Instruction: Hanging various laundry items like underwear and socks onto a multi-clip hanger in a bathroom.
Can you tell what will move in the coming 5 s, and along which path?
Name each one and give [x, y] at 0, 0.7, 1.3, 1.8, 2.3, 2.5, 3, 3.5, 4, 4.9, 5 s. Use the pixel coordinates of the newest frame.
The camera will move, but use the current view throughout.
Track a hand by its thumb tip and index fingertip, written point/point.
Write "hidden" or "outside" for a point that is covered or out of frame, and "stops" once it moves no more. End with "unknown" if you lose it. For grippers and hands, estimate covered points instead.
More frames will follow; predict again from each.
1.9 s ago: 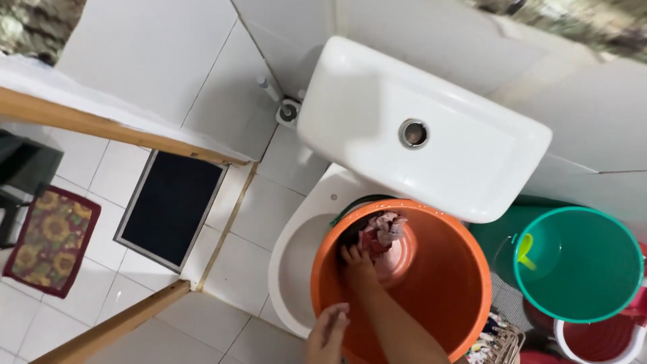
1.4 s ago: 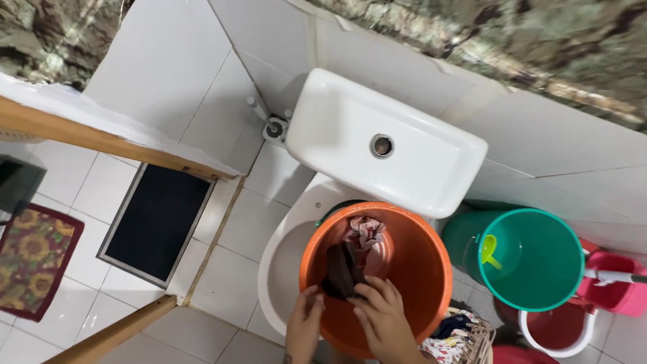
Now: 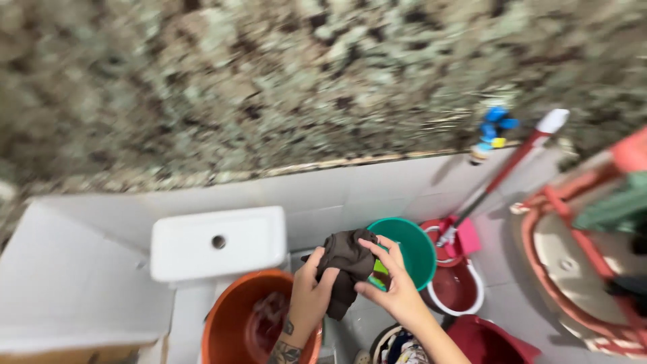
dark brown underwear: [346, 265] [602, 270] outside outside outside outside outside outside outside outside outside
left hand: [334, 266]/[334, 255] outside/[636, 228] outside outside outside/[646, 181] outside outside outside outside outside outside
right hand: [360, 282]/[361, 245] [617, 293]/outside outside outside outside outside outside outside outside outside outside

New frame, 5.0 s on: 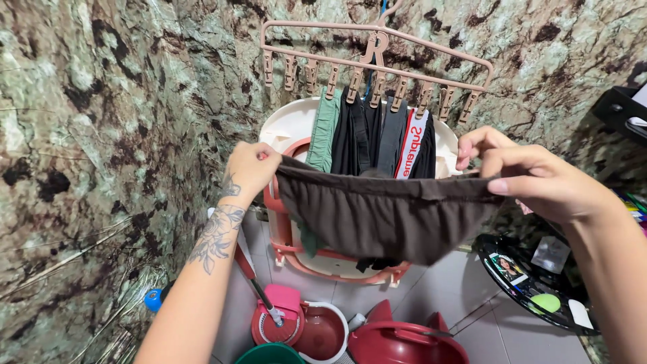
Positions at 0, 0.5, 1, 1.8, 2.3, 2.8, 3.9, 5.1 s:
dark brown underwear: [382, 212] [318, 242] [291, 219] [300, 175] [303, 168] [302, 169] [310, 189] [285, 188]
left hand: [276, 156]/[273, 159] [323, 160]/[332, 150] [277, 153]/[281, 142] [302, 107]/[305, 102] [298, 98]/[294, 94] [301, 95]/[301, 92] [282, 230]/[282, 221] [228, 207]/[230, 200]
right hand: [490, 199]/[492, 202] [351, 180]/[343, 144] [298, 127]/[305, 117] [309, 69]/[313, 75] [309, 73]/[312, 76] [308, 74]/[316, 77] [286, 79]/[295, 81] [286, 77]/[294, 80]

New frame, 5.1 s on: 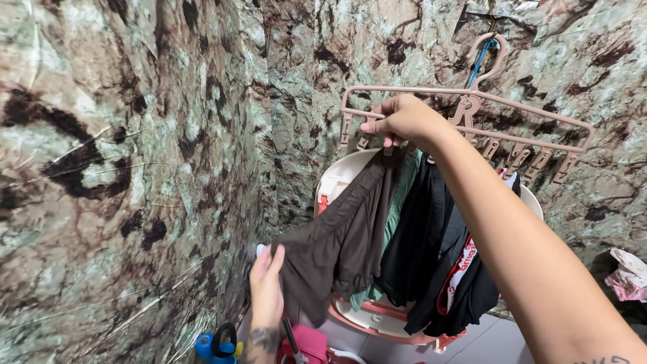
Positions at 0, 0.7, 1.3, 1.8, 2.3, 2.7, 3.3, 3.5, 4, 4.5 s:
dark brown underwear: [339, 235] [369, 218] [364, 213] stops
black Supreme boxer briefs: [469, 281] [469, 281] [469, 281] [492, 260] [487, 267] [482, 292] [493, 271] [491, 269] [484, 261] [481, 256]
left hand: [283, 251]/[284, 243] [348, 150]/[352, 146] [366, 187]/[351, 181] [508, 215]/[503, 193] [508, 204]/[495, 203] [529, 215]/[527, 210] [530, 196]/[526, 190] [528, 184]/[526, 179] [465, 293]/[459, 276] [454, 272]/[448, 261]
right hand: [363, 130]/[369, 132] [362, 128]/[371, 133] [503, 140]/[498, 136] [541, 160]/[540, 139] [525, 159]/[530, 161] [544, 162]/[554, 160] [552, 168]/[560, 167] [551, 170]/[555, 168] [545, 166]/[541, 149] [513, 165]/[528, 169]

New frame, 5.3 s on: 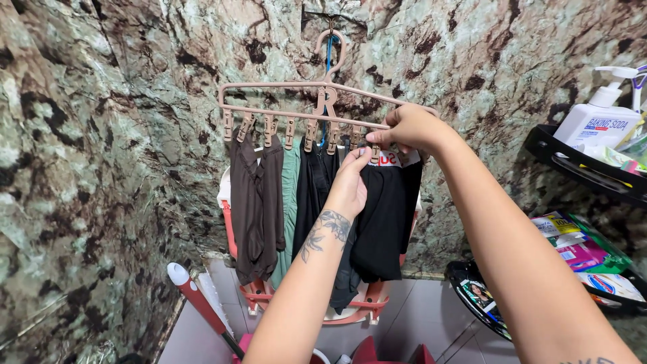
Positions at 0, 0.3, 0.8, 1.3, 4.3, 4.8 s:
black Supreme boxer briefs: [386, 214] [372, 227] stops
left hand: [365, 150]/[368, 149] [357, 186]/[358, 179] outside outside unknown
right hand: [368, 141]/[385, 144] [389, 145]/[390, 124] outside outside outside outside

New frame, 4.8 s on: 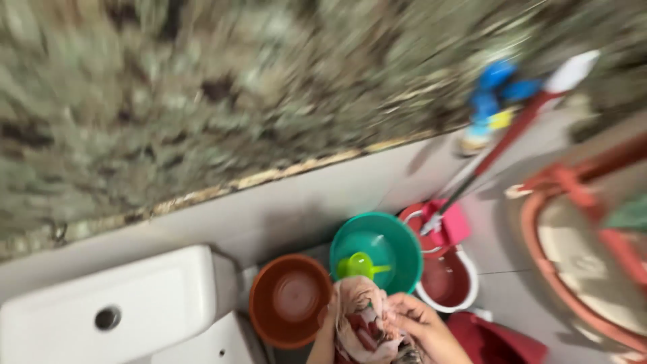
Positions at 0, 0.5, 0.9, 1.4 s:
pink and red underwear bundle: [364, 324] [614, 289] outside outside
left hand: [339, 300]/[358, 294] outside outside outside
right hand: [406, 303]/[386, 299] outside outside unknown

